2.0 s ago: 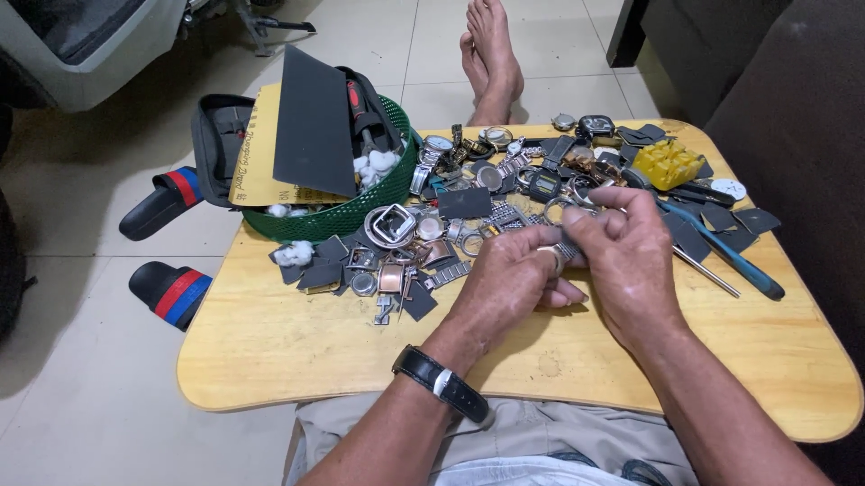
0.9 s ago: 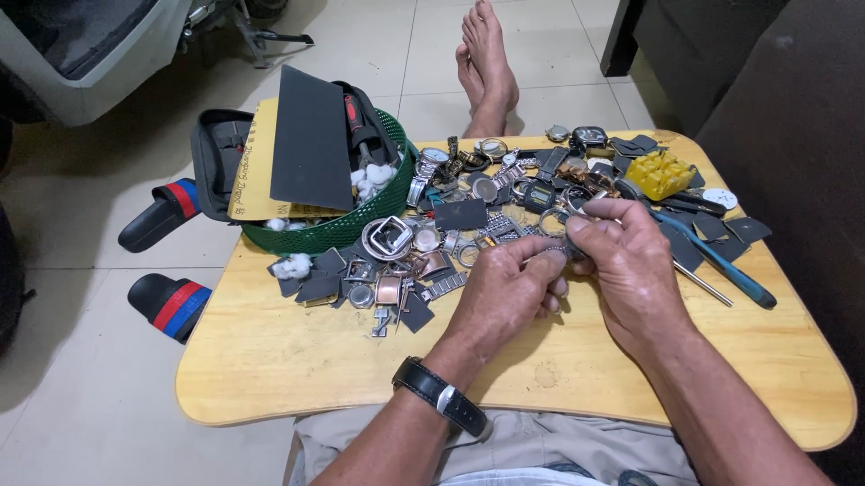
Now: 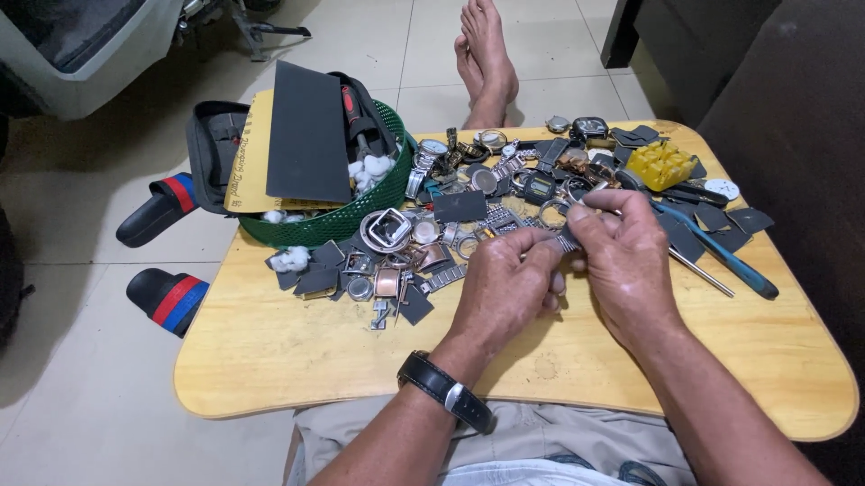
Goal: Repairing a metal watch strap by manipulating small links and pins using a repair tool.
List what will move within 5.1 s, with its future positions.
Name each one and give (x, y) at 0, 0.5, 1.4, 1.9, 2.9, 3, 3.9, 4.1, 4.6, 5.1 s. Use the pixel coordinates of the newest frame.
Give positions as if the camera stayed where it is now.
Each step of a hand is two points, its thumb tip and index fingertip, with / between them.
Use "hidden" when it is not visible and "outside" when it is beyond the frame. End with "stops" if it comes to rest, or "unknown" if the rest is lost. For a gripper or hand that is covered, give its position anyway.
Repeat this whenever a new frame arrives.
silver metal-strap watch: (562, 243) (554, 241) (555, 243) (544, 245) (550, 248) (551, 243) (551, 235) (542, 232) (553, 249) (538, 243)
small dark sandpaper piece: (572, 229) (561, 242) (562, 240) (554, 243) (559, 247) (562, 243) (571, 227) (568, 228) (565, 224) (553, 240)
left hand: (552, 253)/(569, 253) (547, 249)/(565, 252) (547, 247)/(567, 249) (534, 240)/(558, 241) (538, 243)/(561, 241) (544, 247)/(564, 246) (532, 237)/(548, 236) (523, 229)/(542, 236) (553, 259)/(568, 248) (542, 251)/(558, 247)
right hand: (575, 209)/(590, 197) (562, 221)/(587, 198) (563, 215)/(584, 189) (546, 221)/(553, 207) (557, 221)/(570, 205) (569, 218)/(583, 202) (585, 201)/(599, 197) (584, 198)/(601, 195) (581, 201)/(598, 198) (555, 224)/(557, 203)

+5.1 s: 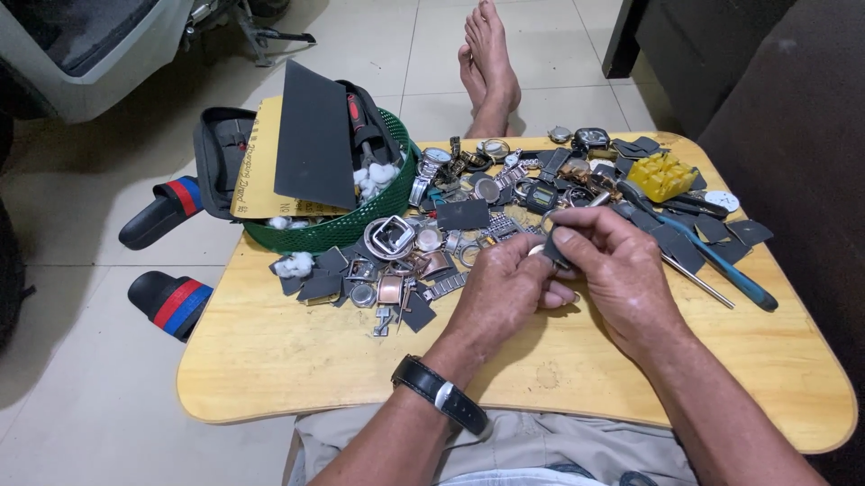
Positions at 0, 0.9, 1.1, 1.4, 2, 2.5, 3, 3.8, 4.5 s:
silver metal-strap watch: (539, 251) (537, 256) (546, 259) (537, 260) (538, 259) (550, 259) (552, 262) (562, 263) (558, 271)
small dark sandpaper piece: (554, 248) (545, 240) (548, 238) (536, 242) (536, 234) (551, 231) (556, 238) (562, 226) (548, 231)
left hand: (543, 260)/(559, 256) (541, 257)/(561, 257) (537, 249)/(558, 256) (512, 233)/(530, 246) (525, 250)/(543, 246) (536, 256)/(552, 253) (543, 260)/(561, 264) (545, 260)/(564, 271) (541, 258)/(558, 276)
right hand: (556, 233)/(558, 213) (561, 223)/(568, 213) (561, 223)/(577, 205) (543, 233)/(558, 212) (545, 236)/(552, 208) (555, 219)/(577, 208) (555, 224)/(576, 207) (570, 215)/(584, 207) (551, 228)/(573, 211)

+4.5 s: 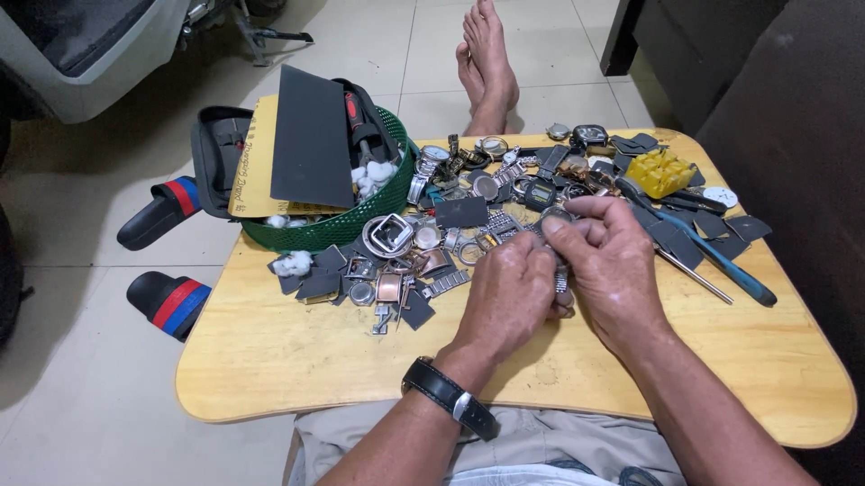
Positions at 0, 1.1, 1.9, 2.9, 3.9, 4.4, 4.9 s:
silver metal-strap watch: (560, 267) (541, 253) (539, 256) (563, 256) (543, 246) stops
small dark sandpaper piece: (550, 227) (551, 233) (547, 239) (564, 225) (581, 223) (552, 229) (551, 235)
left hand: (542, 254)/(560, 272) (552, 269)/(562, 250) (548, 276)/(572, 245) (547, 280)/(563, 241) (534, 259)/(552, 230) (538, 253)/(555, 230) (542, 256)/(557, 242)
right hand: (552, 224)/(575, 206) (553, 217)/(561, 195) (552, 221)/(564, 201) (572, 207)/(587, 197) (597, 198)/(608, 196) (563, 211)/(576, 213) (563, 212)/(570, 211)

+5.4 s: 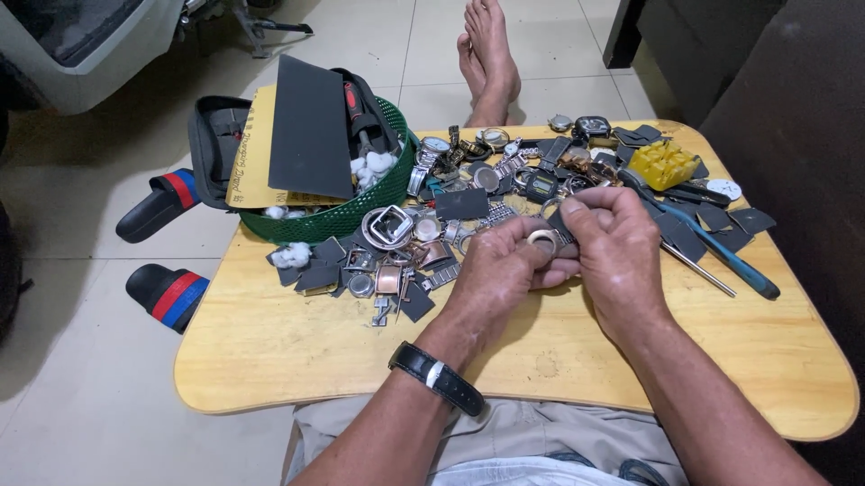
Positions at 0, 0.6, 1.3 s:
left hand: (544, 251)/(561, 233) (538, 255)/(548, 220) (540, 262)/(560, 232)

